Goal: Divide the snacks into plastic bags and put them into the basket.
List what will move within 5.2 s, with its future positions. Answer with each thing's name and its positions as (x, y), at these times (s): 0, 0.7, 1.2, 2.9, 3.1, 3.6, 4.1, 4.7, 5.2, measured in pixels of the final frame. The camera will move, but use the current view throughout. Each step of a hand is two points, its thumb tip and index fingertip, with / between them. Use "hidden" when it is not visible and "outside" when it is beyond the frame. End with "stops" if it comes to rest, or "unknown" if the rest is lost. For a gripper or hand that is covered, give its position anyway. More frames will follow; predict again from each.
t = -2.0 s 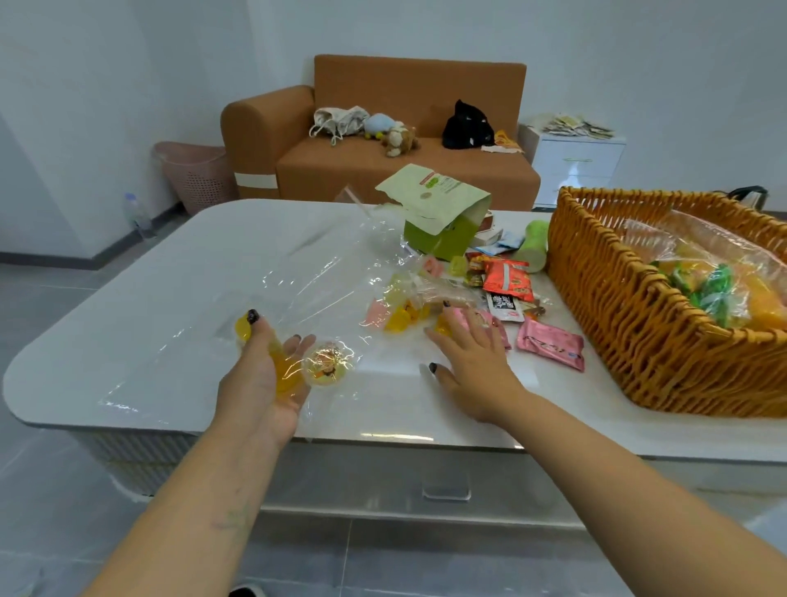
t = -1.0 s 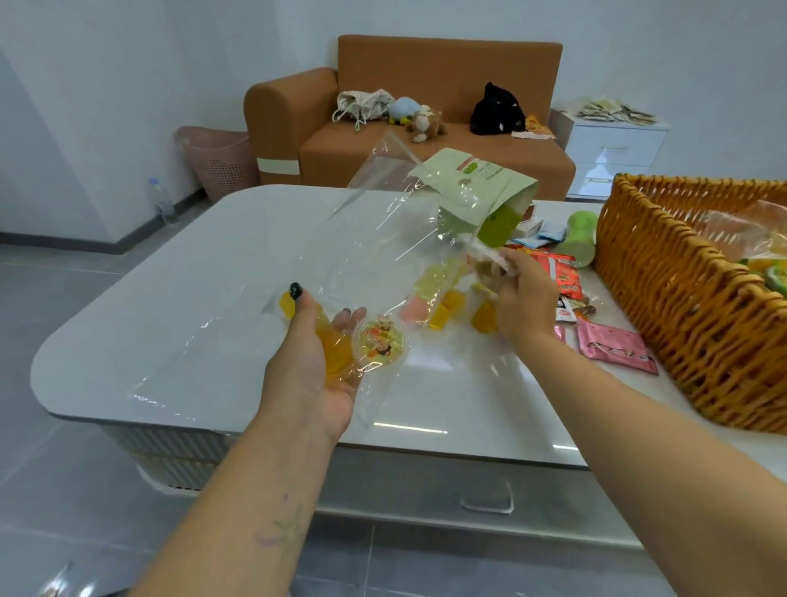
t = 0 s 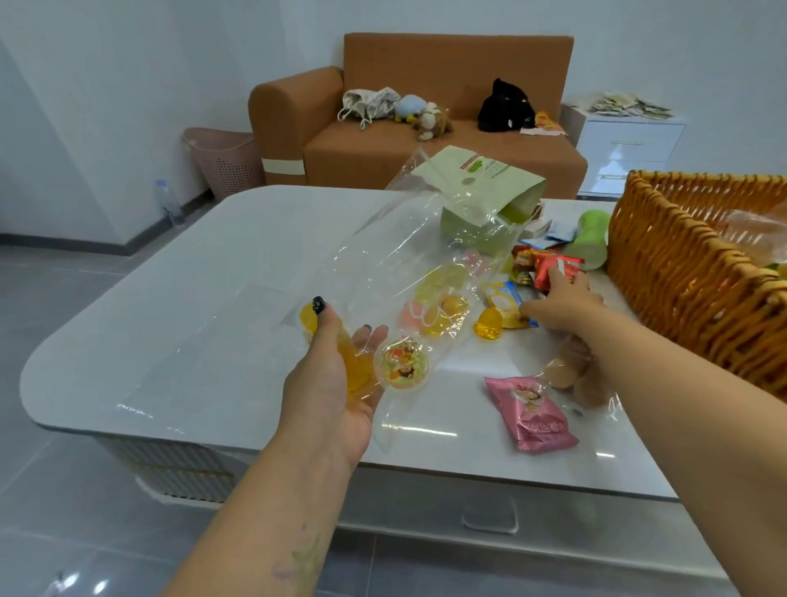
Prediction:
clear plastic bag with jelly cups: (400, 289) (405, 292) (392, 288) (316, 308) (315, 299) (329, 279) (382, 291) (372, 306) (418, 352)
red snack packet: (556, 268) (577, 232) (575, 309) stops
black and white snack sachet: (581, 294) (598, 267) (558, 338) stops
orange jelly cups: (488, 324) (488, 324) (488, 324) (488, 324) (488, 324) (488, 324) hidden hidden (737, 400)
pink and orange jelly cups: (430, 316) (430, 316) (430, 316) (429, 346) (425, 388) (422, 408) stops
left hand: (331, 296)/(357, 317) (332, 297)/(352, 318) (315, 296)/(338, 317) (246, 311)/(272, 327) (237, 306)/(263, 323) (254, 294)/(280, 312) (307, 297)/(327, 318) (313, 303)/(334, 326) (366, 319)/(370, 319)
right hand: (519, 311)/(552, 269) (637, 284)/(602, 236) (530, 406)/(532, 337) (397, 330)/(403, 314) (389, 342)/(400, 329) (504, 372)/(486, 339) (467, 356)/(471, 335) (498, 335)/(508, 310) outside/(652, 339)

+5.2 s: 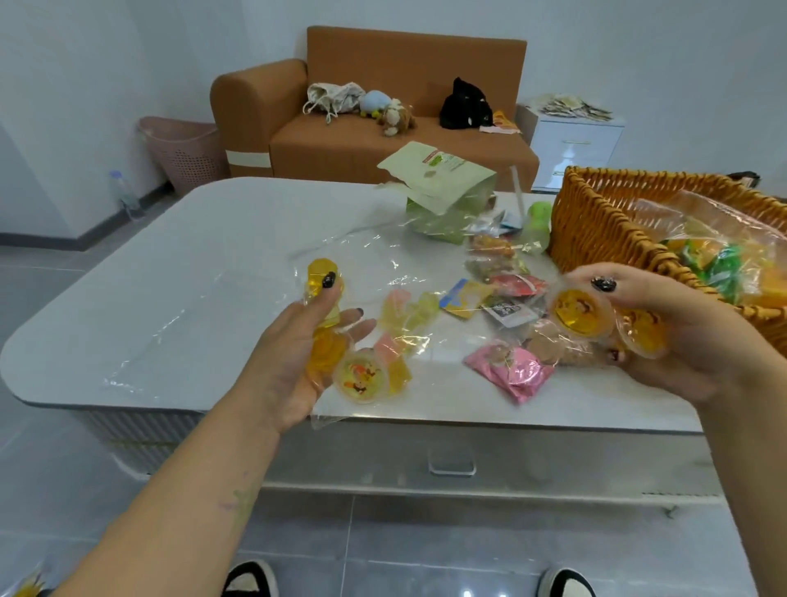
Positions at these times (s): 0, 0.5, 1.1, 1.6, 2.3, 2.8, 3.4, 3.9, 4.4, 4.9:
clear plastic bag with jelly cups: (387, 314) (390, 347) (433, 374) (451, 393) (464, 410) (374, 329) (347, 300) (340, 312) (399, 341) (434, 381)
orange jelly cups: (605, 320) (588, 345) (464, 354) (468, 371) (439, 409) (334, 336) (331, 316) (319, 325) (370, 351) (403, 388)
pink and orange jelly cups: (393, 363) (393, 363) hidden hidden hidden hidden hidden (513, 289) (573, 339) (500, 378)
left hand: (344, 283)/(346, 290) (327, 306)/(338, 299) (384, 317)/(410, 320) (398, 320)/(430, 328) (443, 373)/(462, 366) (326, 309)/(349, 314) (319, 283)/(326, 285) (307, 291)/(314, 288) (370, 317)/(369, 304) (411, 351)/(403, 325)
right hand: (632, 301)/(557, 286) (585, 346)/(553, 333) (450, 330)/(425, 328) (455, 362)/(430, 355) (445, 385)/(440, 371) (518, 267)/(504, 249) (370, 351)/(373, 326) (492, 259)/(483, 271) (539, 333)/(485, 312) (459, 369)/(425, 348)

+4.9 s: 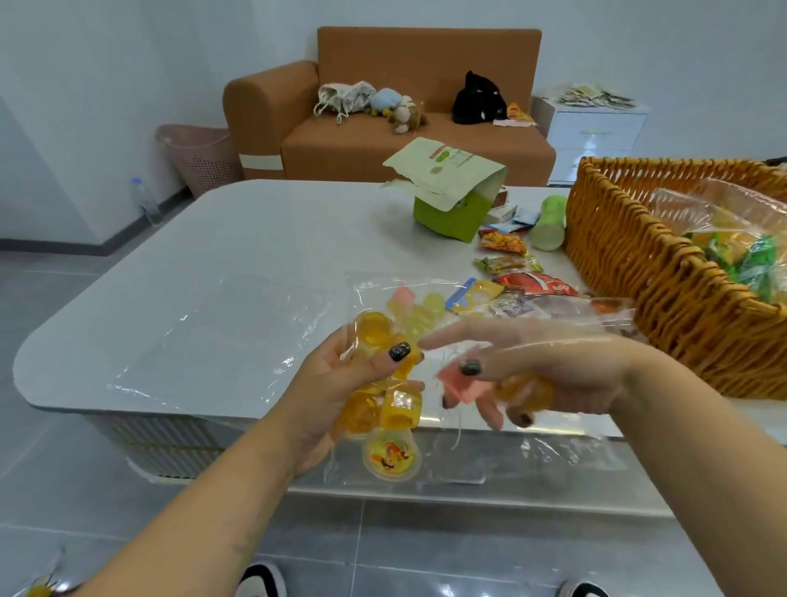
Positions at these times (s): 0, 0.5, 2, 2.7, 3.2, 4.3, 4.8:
clear plastic bag with jelly cups: (430, 388) (450, 391) (464, 410) (468, 412) (423, 380) (342, 316) (322, 312)
orange jelly cups: (401, 394) (426, 403) hidden hidden hidden hidden hidden
pink and orange jelly cups: (498, 386) (486, 351) (452, 344) (431, 358) (381, 346) (297, 312) (272, 309)
left hand: (406, 357)/(401, 328) (426, 364)/(417, 339) (433, 360)/(443, 348) (434, 360)/(451, 349) (378, 337)/(417, 345) (295, 300)/(334, 304) (273, 296)/(310, 298)
right hand: (455, 376)/(421, 353) (462, 337)/(440, 325) (482, 346)/(468, 337) (465, 344)/(471, 362) (498, 278)/(468, 267) (378, 336)/(404, 297) (407, 326)/(419, 316)

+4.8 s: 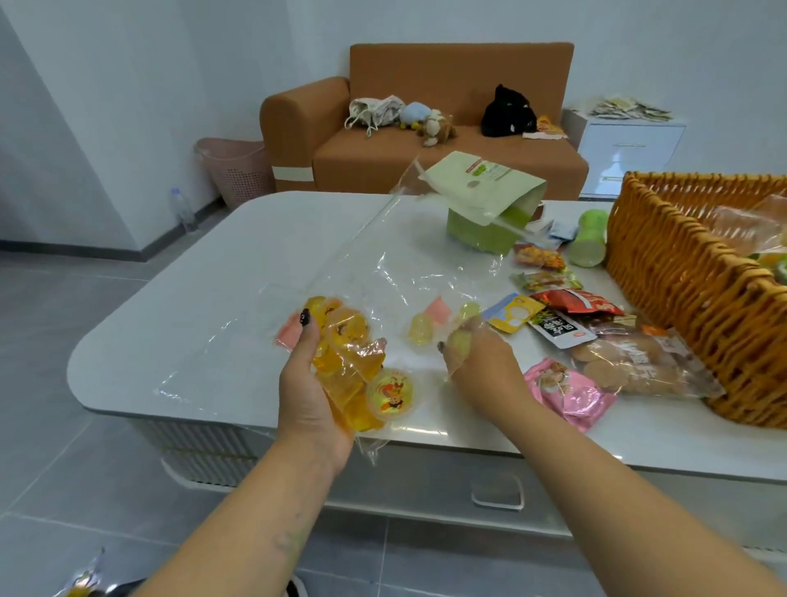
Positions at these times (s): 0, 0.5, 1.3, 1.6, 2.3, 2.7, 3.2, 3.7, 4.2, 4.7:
clear plastic bag with jelly cups: (369, 326) (419, 349) (523, 409) (506, 412) (507, 418) (519, 422) (517, 430) (511, 427) (483, 418) (422, 374)
pink and orange jelly cups: (320, 322) (363, 326) (472, 351) (458, 349) (456, 356) (462, 355) (470, 366) (477, 372) hidden hidden
pale green jelly cups: (462, 343) (677, 305) (723, 382) (640, 347) (646, 418) (559, 406) (539, 415) (522, 405) (506, 417) (445, 372)
left hand: (322, 309)/(357, 312) (359, 318)/(393, 320) (479, 363)/(489, 356) (444, 341)/(491, 363) (452, 335)/(485, 350) (463, 347)/(491, 356) (473, 350)/(492, 363) (485, 385)/(510, 374) (446, 377)/(469, 369) (369, 337)/(400, 337)
right hand: (447, 342)/(458, 331) (647, 273)/(623, 276) (682, 382)/(608, 372) (579, 371)/(563, 348) (570, 441)/(534, 396) (527, 392)/(509, 376) (546, 450)/(501, 364) (536, 385)/(516, 336) (568, 333)/(525, 316) (566, 291)/(549, 281)

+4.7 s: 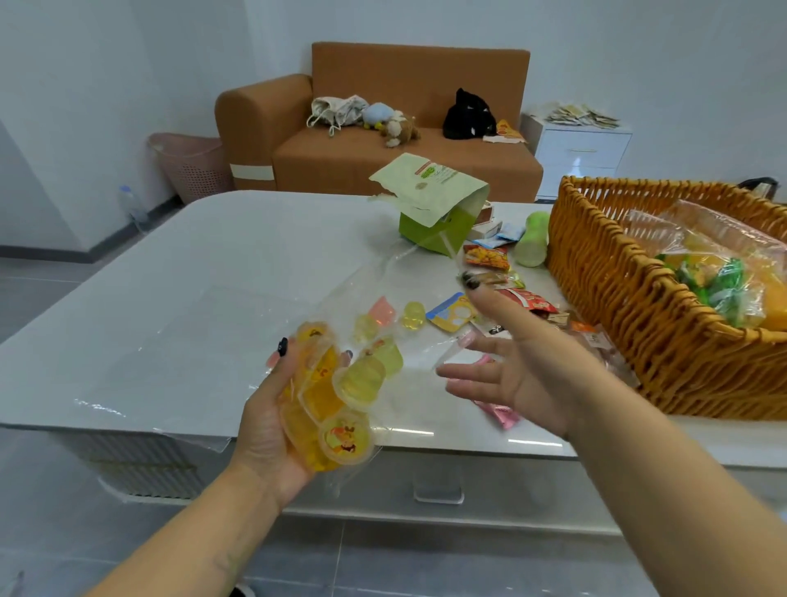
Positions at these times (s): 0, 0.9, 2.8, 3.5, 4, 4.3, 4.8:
clear plastic bag with jelly cups: (350, 375) (385, 368) (339, 410) (352, 348) (376, 367) (378, 359) (350, 376)
pale green jelly cups: (369, 373) (397, 362) (367, 407) hidden hidden hidden (353, 382)
pink and green jelly cups: (386, 316) (386, 316) (452, 320) (514, 375) (549, 419) (515, 403) (518, 382)
left hand: (297, 340)/(329, 339) (329, 384)/(321, 348) (330, 314)/(319, 337) (432, 335)/(424, 291) (428, 473)/(438, 378) (374, 449)/(418, 393) (335, 464)/(344, 407)
right hand: (466, 292)/(474, 282) (460, 298)/(458, 285) (435, 303)/(447, 302) (482, 356)/(498, 346) (519, 428)/(531, 400) (479, 417)/(498, 388) (506, 381)/(509, 363)

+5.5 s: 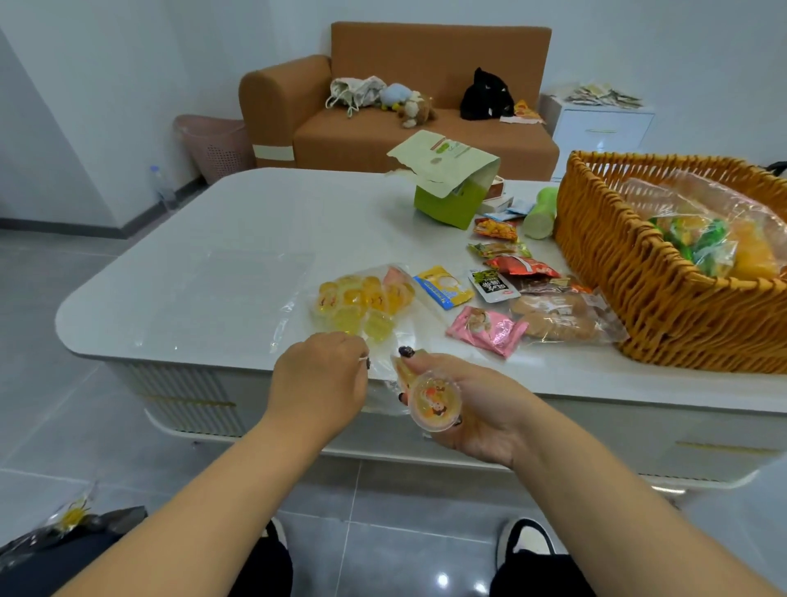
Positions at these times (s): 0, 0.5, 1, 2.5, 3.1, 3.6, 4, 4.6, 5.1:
clear plastic bag with jelly cups: (363, 314) (357, 310) (356, 301) (359, 312) (357, 308) (355, 329) (360, 336) (361, 332) (361, 324)
pink and green jelly cups: (430, 396) (399, 353) (380, 336) (406, 339) (395, 316) (385, 328) (386, 330) hidden hidden
left hand: (354, 379)/(358, 371) (350, 344)/(349, 357) (346, 339)/(346, 352) (346, 350)/(341, 307) (347, 342)/(356, 325) (299, 380)/(333, 353) (333, 389)/(347, 314) (328, 389)/(353, 355) (345, 368)/(348, 361)
right hand: (395, 365)/(398, 366) (389, 322)/(390, 327) (347, 346)/(369, 318) (390, 363)/(415, 341) (393, 366)/(379, 345) (466, 343)/(400, 303) (431, 371)/(403, 334) (422, 382)/(375, 332) (421, 379)/(384, 344)

